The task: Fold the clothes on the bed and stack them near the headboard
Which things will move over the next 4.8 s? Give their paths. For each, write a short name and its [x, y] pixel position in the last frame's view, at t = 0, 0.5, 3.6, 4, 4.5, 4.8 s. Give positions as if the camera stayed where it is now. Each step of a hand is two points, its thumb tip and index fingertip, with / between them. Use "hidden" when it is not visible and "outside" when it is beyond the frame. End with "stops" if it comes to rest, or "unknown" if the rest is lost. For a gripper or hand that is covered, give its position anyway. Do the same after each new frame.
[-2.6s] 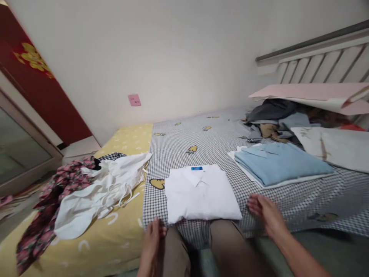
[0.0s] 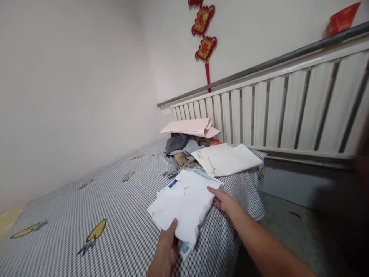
folded white collared shirt: [184, 203] [184, 201] [169, 265] stops
left hand: [178, 218]/[174, 216] [172, 218]/[166, 218] unknown
right hand: [205, 187]/[208, 181] [206, 187]/[215, 180] outside unknown

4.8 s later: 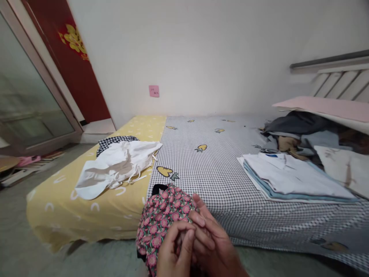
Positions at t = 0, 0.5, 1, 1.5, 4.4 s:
left hand: [195, 230]/[196, 232] [202, 227]/[199, 233] [210, 231]/[205, 238] [203, 229]/[199, 237] unknown
right hand: [200, 215]/[197, 199] [202, 218]/[198, 203] [208, 222]/[204, 203] [201, 222]/[197, 204] unknown

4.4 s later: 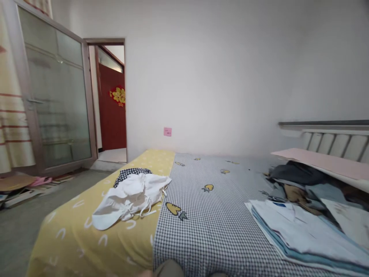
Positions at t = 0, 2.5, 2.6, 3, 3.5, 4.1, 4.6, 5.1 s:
pink floral top with black trim: hidden [207, 276] outside [205, 252] [205, 230] [206, 217] [204, 223] [204, 223]

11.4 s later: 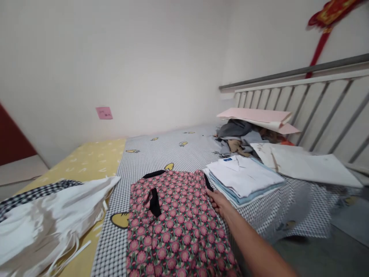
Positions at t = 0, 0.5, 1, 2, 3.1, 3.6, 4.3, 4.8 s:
pink floral top with black trim: [176, 227] [161, 227] [178, 262] [173, 276] [171, 239] [170, 223] outside outside
right hand: [207, 185]/[211, 189] [164, 192]/[163, 189] [216, 216]/[214, 220] outside unknown

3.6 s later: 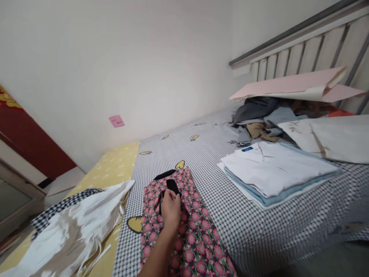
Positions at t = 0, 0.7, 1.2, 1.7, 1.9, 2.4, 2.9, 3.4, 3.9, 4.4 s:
pink floral top with black trim: [183, 227] outside outside outside outside outside outside outside outside [185, 253]
left hand: [176, 195]/[177, 198] [184, 214]/[185, 206] [186, 197]/[188, 191] [183, 207]/[182, 192] [157, 264]/[169, 241] outside outside outside outside outside

